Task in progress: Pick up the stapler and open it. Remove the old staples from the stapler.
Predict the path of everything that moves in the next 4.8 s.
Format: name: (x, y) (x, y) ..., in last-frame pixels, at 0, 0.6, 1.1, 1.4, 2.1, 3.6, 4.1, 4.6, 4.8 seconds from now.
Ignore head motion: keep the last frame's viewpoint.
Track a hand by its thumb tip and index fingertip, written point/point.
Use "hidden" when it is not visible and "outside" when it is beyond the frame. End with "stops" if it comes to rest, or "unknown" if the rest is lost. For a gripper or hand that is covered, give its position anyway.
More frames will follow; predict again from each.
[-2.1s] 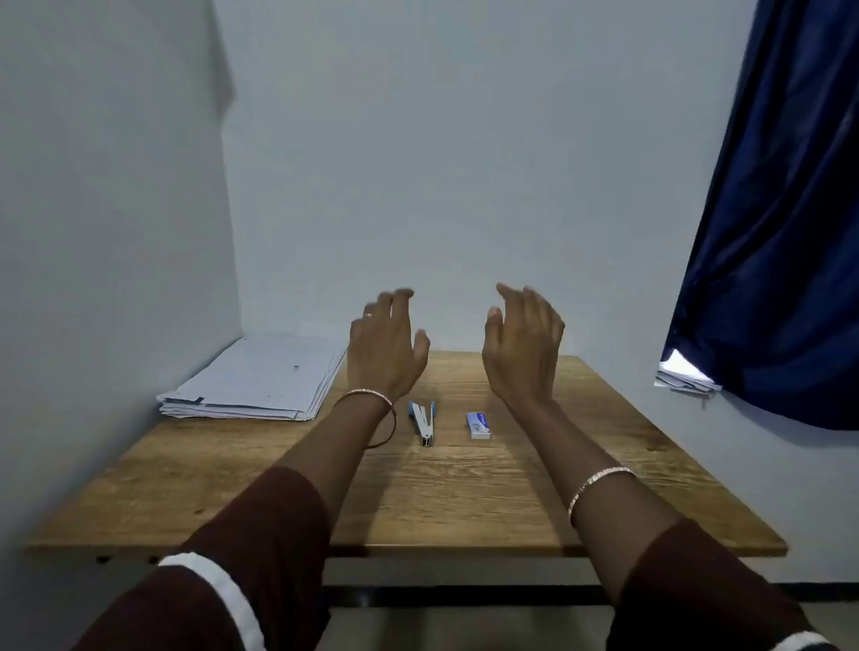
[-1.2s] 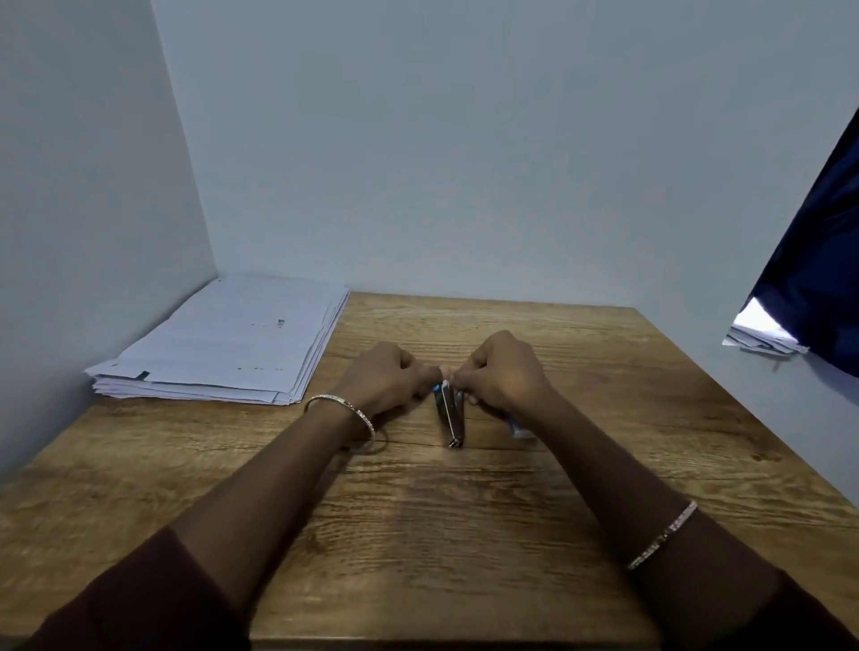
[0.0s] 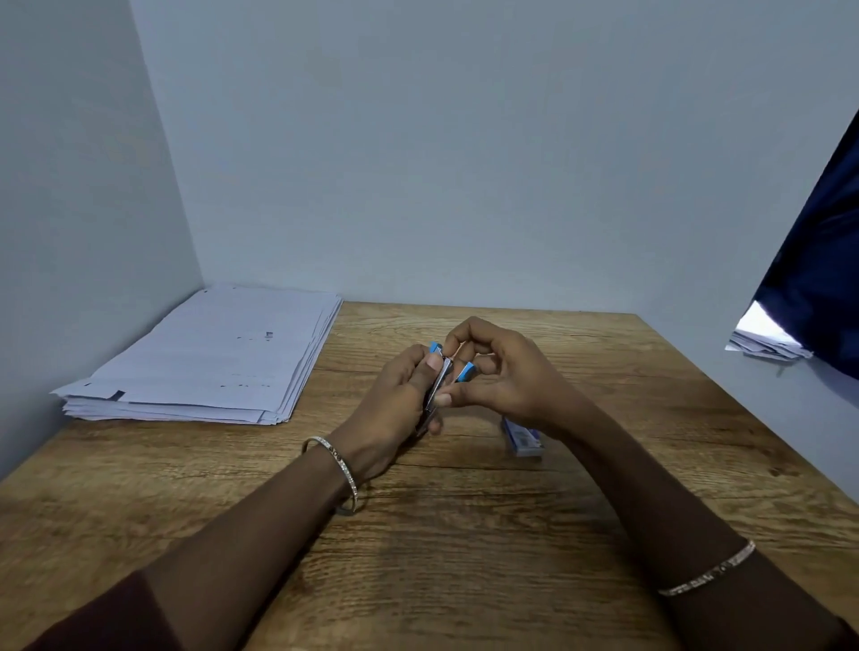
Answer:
small silver and blue stapler: (438, 385) (423, 386) (439, 361) (444, 391) (428, 412) (420, 416) (432, 418) (427, 410) (428, 409)
left hand: (439, 352)/(446, 376) (412, 331)/(427, 359) (363, 293)/(429, 351) (449, 343)/(477, 374) (428, 342)/(445, 368) (408, 352)/(449, 357) (429, 346)/(470, 363) (420, 337)/(446, 357) (422, 334)/(451, 354)
right hand: (434, 400)/(446, 357) (425, 408)/(463, 370) (486, 349)/(492, 329) (490, 349)/(481, 313) (437, 349)/(439, 343) (427, 372)/(427, 364) (438, 357)/(436, 346) (430, 368)/(441, 359) (432, 368)/(441, 355)

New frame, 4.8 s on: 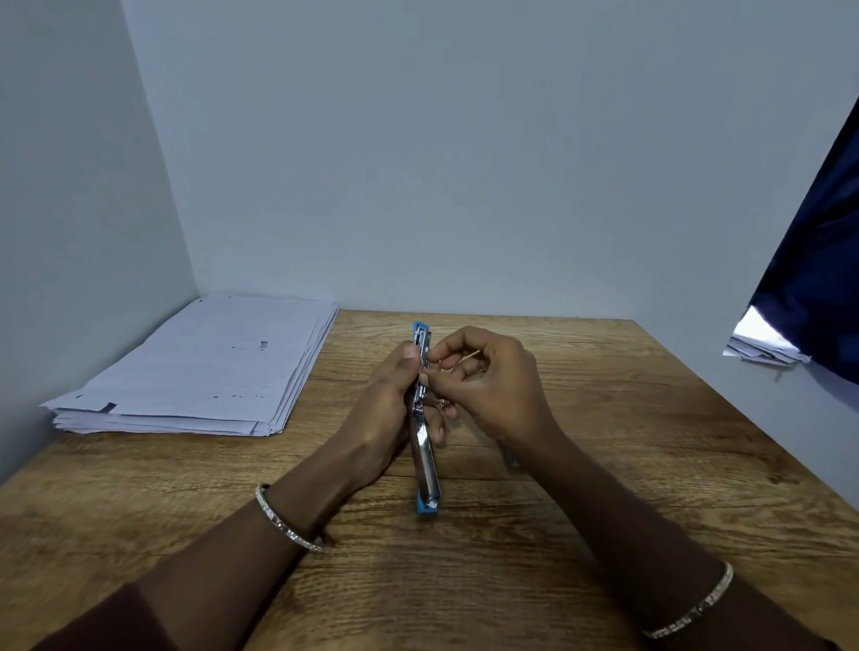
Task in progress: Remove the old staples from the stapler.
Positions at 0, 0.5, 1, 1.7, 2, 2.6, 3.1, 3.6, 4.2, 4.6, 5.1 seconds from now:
small silver and blue stapler: (423, 419) (427, 428) (420, 431) (413, 430) (414, 431) (414, 427) (415, 424) (405, 432) (391, 409) (397, 403) (398, 419)
left hand: (417, 342)/(446, 362) (425, 352)/(448, 378) (427, 357)/(459, 378) (424, 357)/(453, 373) (427, 358)/(454, 380) (417, 357)/(452, 370) (418, 354)/(445, 362) (434, 351)/(428, 382) (441, 351)/(420, 380) (407, 334)/(422, 362) (421, 341)/(426, 369)
right hand: (427, 376)/(436, 363) (435, 376)/(439, 374) (436, 383)/(437, 380) (424, 392)/(429, 385) (426, 398)/(431, 393) (423, 400)/(431, 379) (439, 386)/(428, 379) (427, 409)/(423, 418) (442, 422)/(422, 414) (482, 403)/(450, 382) (476, 394)/(474, 387)

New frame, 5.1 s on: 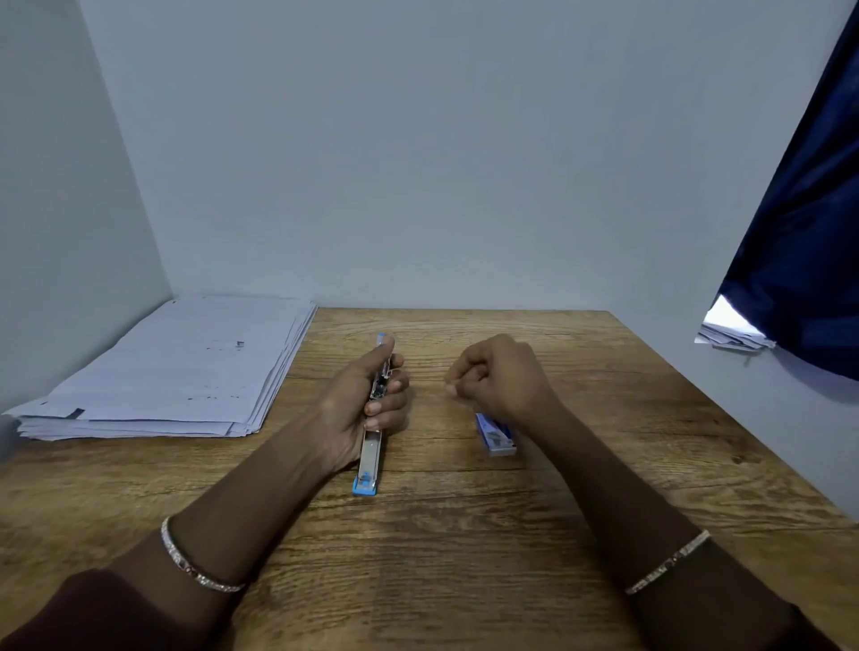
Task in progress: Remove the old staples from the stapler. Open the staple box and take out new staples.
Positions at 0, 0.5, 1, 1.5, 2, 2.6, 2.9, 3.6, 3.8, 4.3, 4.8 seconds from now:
small blue and white staple box: (495, 434) (495, 434) (480, 408) (434, 354) (418, 350) (409, 341) (416, 343) (419, 349) (417, 350) (415, 352) (402, 346)
left hand: (397, 336)/(402, 364) (407, 360)/(394, 376) (421, 376)/(416, 359) (422, 356)/(415, 341) (404, 346)/(398, 354) (398, 341)/(391, 339) (407, 345)/(398, 342) (405, 352)/(397, 349) (406, 352)/(398, 350) (406, 354)/(398, 352) (394, 348)/(386, 352)
right hand: (453, 388)/(451, 381) (465, 375)/(461, 370) (462, 412)/(483, 397) (425, 379)/(443, 346) (433, 366)/(438, 343) (453, 368)/(444, 359) (454, 351)/(454, 348) (459, 368)/(455, 355) (457, 367)/(445, 358) (445, 348)/(445, 350) (444, 336)/(444, 336)

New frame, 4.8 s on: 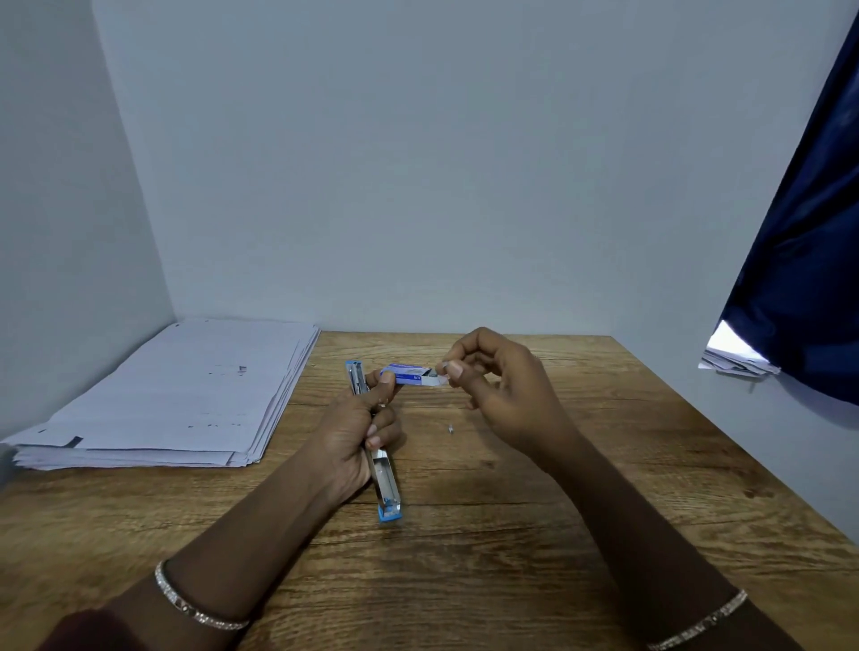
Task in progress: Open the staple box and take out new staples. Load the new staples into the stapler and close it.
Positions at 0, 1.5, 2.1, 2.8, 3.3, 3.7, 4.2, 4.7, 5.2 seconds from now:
small silver and blue stapler: (372, 440) (398, 448) (400, 456) (409, 449) (416, 453) (418, 453) (423, 456) (433, 469) (437, 473)
small blue and white staple box: (408, 375) (428, 385) (505, 437) (507, 451) stops
short strip of silver staples: (442, 370) hidden hidden hidden hidden (433, 393) (427, 396) (429, 416) hidden
left hand: (399, 375)/(391, 380) (434, 390)/(443, 382) (403, 376)/(431, 397) (411, 378)/(438, 388) (412, 380)/(453, 394) (416, 383)/(446, 394) (419, 383)/(454, 388) (436, 398)/(477, 408) (416, 377)/(488, 400)
right hand: (450, 365)/(450, 365) (453, 368)/(447, 368) (518, 418)/(514, 420) (485, 367)/(482, 371) (436, 385)/(439, 374) (434, 395)/(444, 384) (432, 400)/(435, 385) (432, 436)/(433, 420) (437, 439)/(435, 427)

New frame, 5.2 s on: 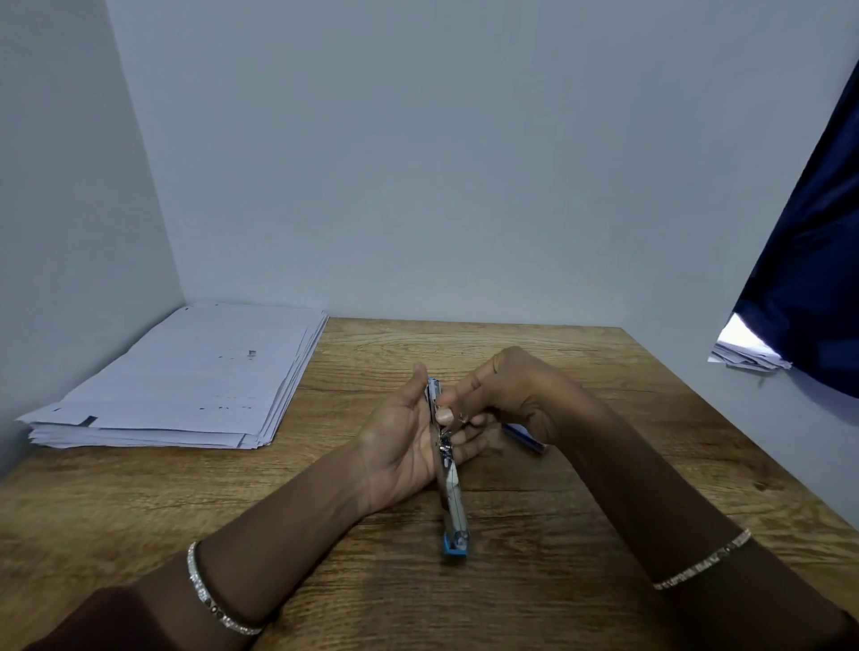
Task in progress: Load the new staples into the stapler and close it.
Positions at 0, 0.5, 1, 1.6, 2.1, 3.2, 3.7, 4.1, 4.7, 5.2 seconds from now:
small silver and blue stapler: (446, 459) (437, 453) (435, 447) (435, 449) (435, 451) (435, 456) (426, 443) stops
left hand: (426, 364)/(498, 388) (415, 363)/(487, 382) (406, 359)/(482, 385) (404, 358)/(473, 383) (408, 357)/(477, 384) (409, 361)/(480, 392) (398, 357)/(463, 378) (399, 356)/(466, 385) (389, 352)/(461, 380) (394, 347)/(469, 368)
right hand: (447, 426)/(445, 414) (436, 415)/(433, 406) (428, 400)/(428, 394) (423, 405)/(424, 399) (427, 412)/(427, 408) (437, 419)/(433, 408) (450, 389)/(425, 386) (431, 393)/(414, 396) (412, 397)/(406, 389) (420, 390)/(418, 377)

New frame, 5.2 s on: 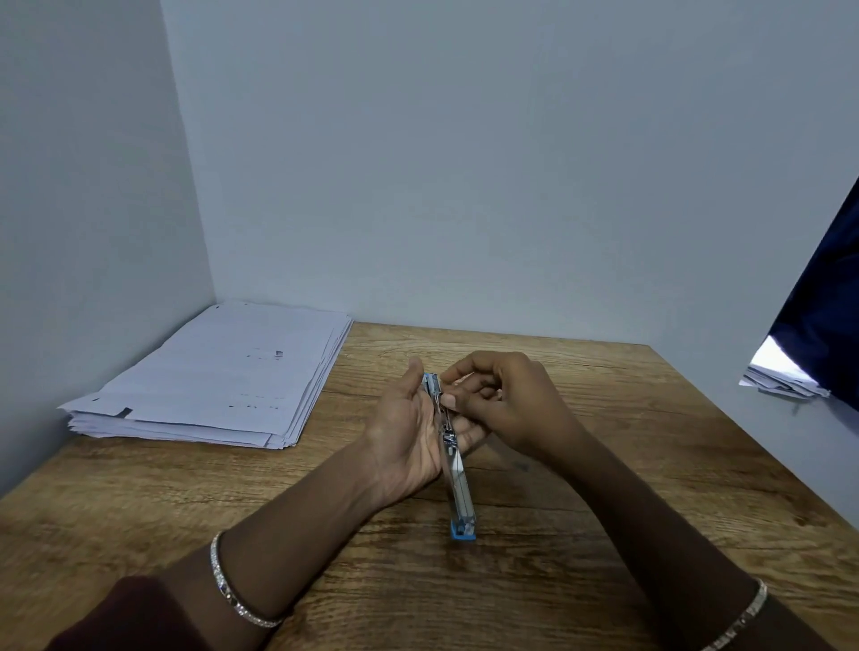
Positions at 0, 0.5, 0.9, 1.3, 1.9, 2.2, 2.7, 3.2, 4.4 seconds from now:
small silver and blue stapler: (450, 450) (454, 452) (453, 449) (451, 451) (449, 453) (442, 455) (423, 417) (435, 374) (485, 413)
left hand: (422, 355)/(496, 380) (421, 355)/(493, 377) (419, 359)/(496, 384) (423, 360)/(497, 393) (422, 361)/(497, 395) (417, 356)/(463, 384) (403, 348)/(425, 355) (427, 345)/(463, 347) (404, 366)/(414, 374)
right hand: (447, 400)/(445, 387) (449, 394)/(450, 393) (447, 396)/(447, 394) (446, 398)/(444, 396) (457, 394)/(449, 391) (507, 374)/(473, 367) (464, 419)/(424, 376) (433, 381)/(445, 357) (479, 435)/(478, 397)

